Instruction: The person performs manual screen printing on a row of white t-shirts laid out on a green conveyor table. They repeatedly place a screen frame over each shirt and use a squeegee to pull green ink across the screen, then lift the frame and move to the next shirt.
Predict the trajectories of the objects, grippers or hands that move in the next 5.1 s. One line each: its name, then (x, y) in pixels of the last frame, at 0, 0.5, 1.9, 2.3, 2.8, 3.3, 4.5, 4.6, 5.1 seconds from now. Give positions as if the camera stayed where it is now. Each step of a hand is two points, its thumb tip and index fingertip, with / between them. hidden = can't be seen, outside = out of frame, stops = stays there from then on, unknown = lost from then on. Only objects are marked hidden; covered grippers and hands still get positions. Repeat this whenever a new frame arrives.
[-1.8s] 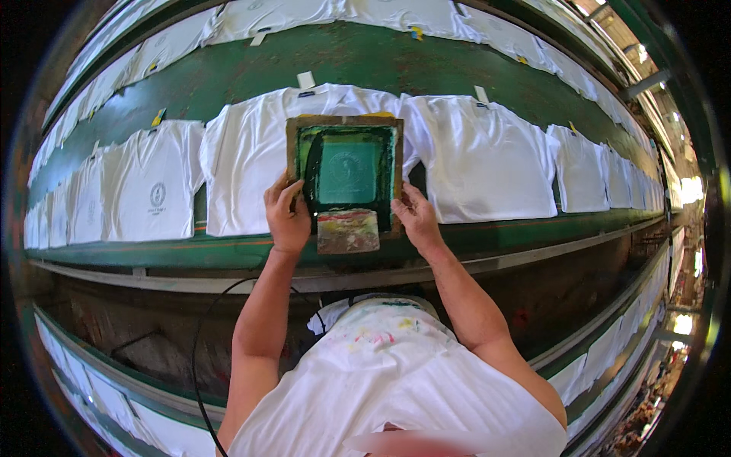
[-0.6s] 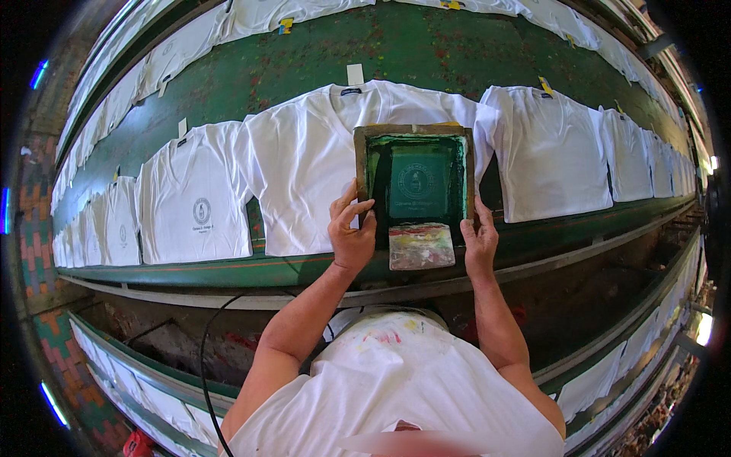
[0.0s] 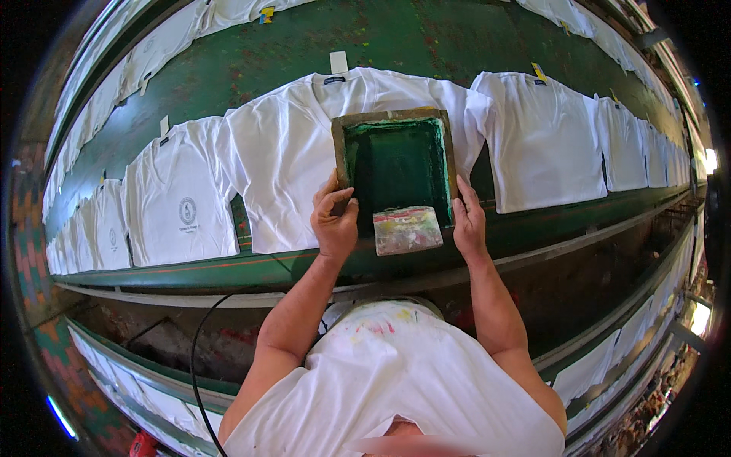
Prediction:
paint-stained squeegee: (407, 230) (402, 229) (407, 217) (405, 179) (395, 184) (393, 151) (402, 223) (402, 222) (401, 216)
left hand: (352, 201)/(352, 191) (348, 199)/(345, 191) (350, 190)/(346, 167) (342, 198)/(349, 177) (336, 200)/(343, 180) (335, 199)/(342, 177) (347, 181)/(345, 169) stops
right hand: (453, 200)/(458, 176) (451, 199)/(453, 175) (428, 228)/(413, 214) (425, 177)/(408, 168) (417, 192)/(394, 180) (417, 152)/(395, 144) (415, 239)/(400, 221) (414, 241)/(400, 220) (415, 225)/(400, 213)

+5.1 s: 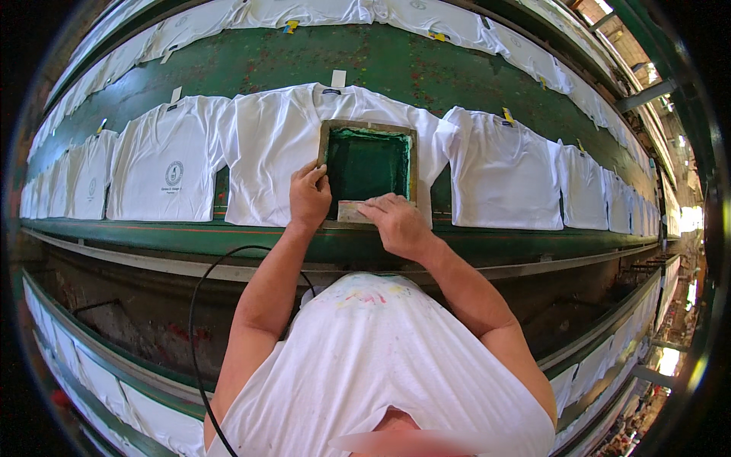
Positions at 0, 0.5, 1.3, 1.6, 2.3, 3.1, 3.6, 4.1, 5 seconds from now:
wooden screen printing frame with green mesh: (367, 173) (368, 177) (365, 175) (368, 175) (519, 199) (525, 190) stops
paint-stained squeegee: (365, 213) (374, 146) (364, 221) (362, 230) (513, 245) (527, 231) (523, 231) (525, 228) (535, 208)
left hand: (323, 178)/(324, 167) (323, 181)/(324, 169) (321, 185)/(326, 168) (317, 190)/(326, 173) (488, 206)/(494, 192) (502, 205)/(506, 194) (499, 205)/(501, 197) (496, 199)/(495, 184) (502, 168)/(510, 151)
right hand: (377, 222)/(364, 210) (391, 152)/(372, 140) (382, 228)/(378, 202) (411, 202)/(419, 181) (543, 227)/(543, 213) (546, 215)/(547, 203) (544, 217)/(543, 204) (547, 213)/(549, 201) (546, 211)/(540, 202)

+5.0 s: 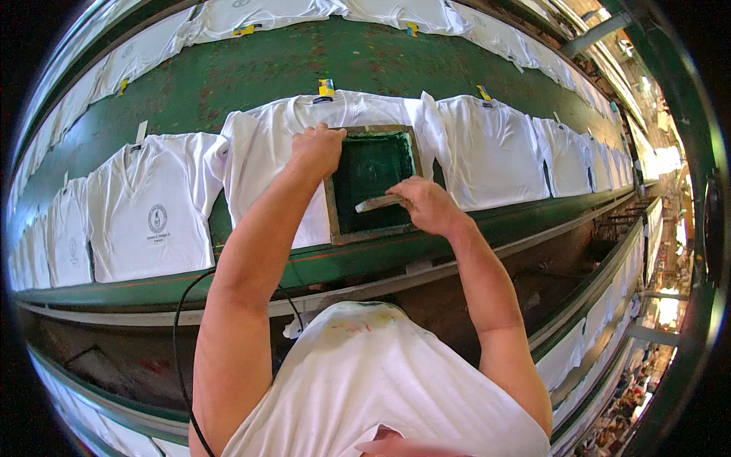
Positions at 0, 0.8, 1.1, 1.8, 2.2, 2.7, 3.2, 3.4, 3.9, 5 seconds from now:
wooden screen printing frame with green mesh: (373, 183) (358, 182) (354, 187) (360, 183) (362, 182) (365, 180) (370, 177) (374, 180) (501, 180) (510, 172)
paint-stained squeegee: (383, 201) (378, 223) (365, 147) (373, 173) (372, 177) (381, 225) (380, 232) (382, 234) (506, 225) (520, 208)
left hand: (327, 159)/(343, 132) (306, 169)/(329, 136) (306, 170)/(323, 134) (312, 162)/(330, 134) (313, 159)/(330, 133) (326, 189)/(316, 165) (324, 205)/(332, 189) (327, 205)/(333, 189) (473, 197)/(478, 184) (493, 187)/(496, 180)
right hand: (404, 202)/(391, 192) (398, 220)/(380, 214) (387, 150)/(369, 143) (395, 171)/(374, 166) (395, 178)/(373, 170) (395, 235)/(380, 220) (419, 193)/(420, 174) (418, 198)/(416, 176) (527, 201)/(525, 186) (531, 189)/(531, 177)

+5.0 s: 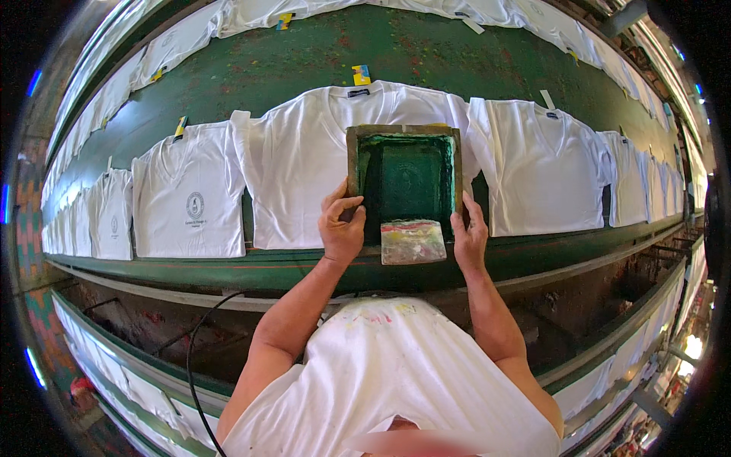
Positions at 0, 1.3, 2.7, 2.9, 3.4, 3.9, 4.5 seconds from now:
wooden screen printing frame with green mesh: (404, 186) (399, 181) (408, 181) (405, 181) (391, 180) (392, 184) (396, 179)
paint-stained squeegee: (412, 242) (407, 237) (412, 202) (409, 168) (397, 205) (395, 154) (404, 222)
left hand: (360, 208)/(361, 200) (354, 204)/(353, 200) (352, 167)/(377, 124) (351, 165)/(376, 123) (338, 163)/(366, 124) (341, 152)/(365, 125) (345, 152)/(367, 126)
right hand: (455, 213)/(462, 192) (456, 209)/(459, 187) (433, 207)/(419, 195) (427, 168)/(411, 159) (419, 215)/(401, 202) (420, 156)/(400, 144) (428, 227)/(405, 217)

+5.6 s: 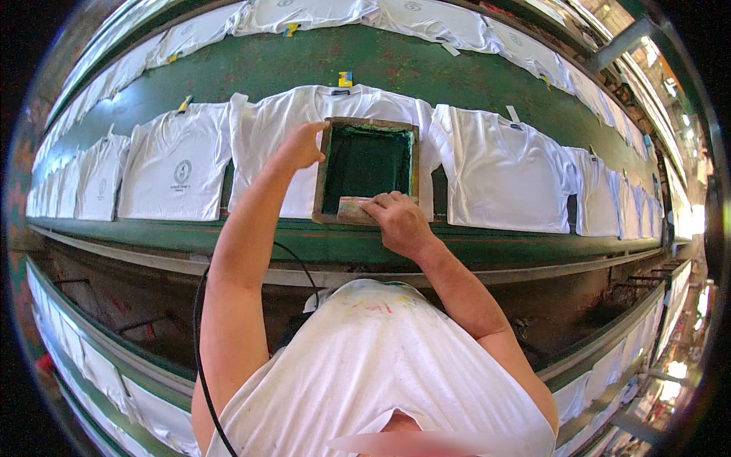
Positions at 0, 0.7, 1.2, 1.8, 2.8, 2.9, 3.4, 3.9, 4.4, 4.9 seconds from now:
wooden screen printing frame with green mesh: (367, 171) (372, 169) (499, 227) (529, 239) (580, 260) (584, 269) (584, 232) (572, 203) (587, 226) (539, 202)
paint-stained squeegee: (365, 209) (365, 222) (472, 278) (504, 285) (560, 297) (562, 305) (571, 269) (567, 244) (575, 264) (537, 245)
left hand: (320, 161)/(326, 126) (324, 178)/(331, 160) (463, 213)/(465, 206) (507, 232)/(505, 226) (571, 253)/(572, 248) (573, 261)/(577, 255) (565, 233)/(573, 223) (564, 210)/(562, 206) (568, 230)/(575, 223) (513, 216)/(521, 206)
right hand: (382, 222)/(365, 205) (418, 189)/(420, 174) (525, 270)/(526, 255) (555, 282)/(551, 267) (587, 301)/(585, 290) (587, 309)/(587, 301) (591, 266)/(595, 256) (594, 227)/(585, 217) (599, 259)/(599, 250) (563, 231)/(563, 217)

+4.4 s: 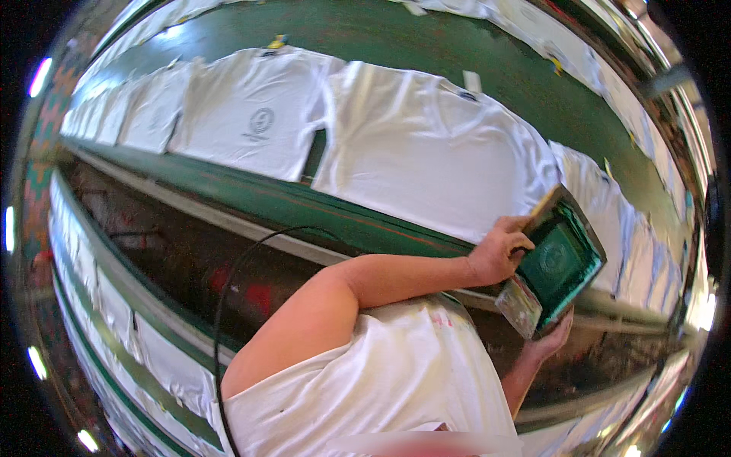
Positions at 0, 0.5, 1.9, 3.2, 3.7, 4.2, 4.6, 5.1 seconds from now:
wooden screen printing frame with green mesh: (555, 260) (482, 202) (467, 193) (469, 193) (469, 193) (468, 191) (463, 189) (463, 186)
paint-stained squeegee: (519, 305) (460, 257) (459, 242) (486, 162) (465, 228) (485, 158) (475, 177) (465, 221)
left hand: (518, 254)/(528, 247) (430, 206)/(441, 196) (419, 195)/(424, 190) (408, 192)/(426, 175) (412, 188)/(427, 174) (414, 180)/(426, 169) (410, 179)/(423, 169) (409, 180)/(420, 165)
right hand: (562, 313)/(570, 301) (514, 253)/(525, 236) (469, 270)/(476, 246) (503, 173)/(492, 156) (478, 245)/(465, 226) (505, 169)/(490, 152) (495, 188)/(477, 172) (484, 229)/(470, 216)

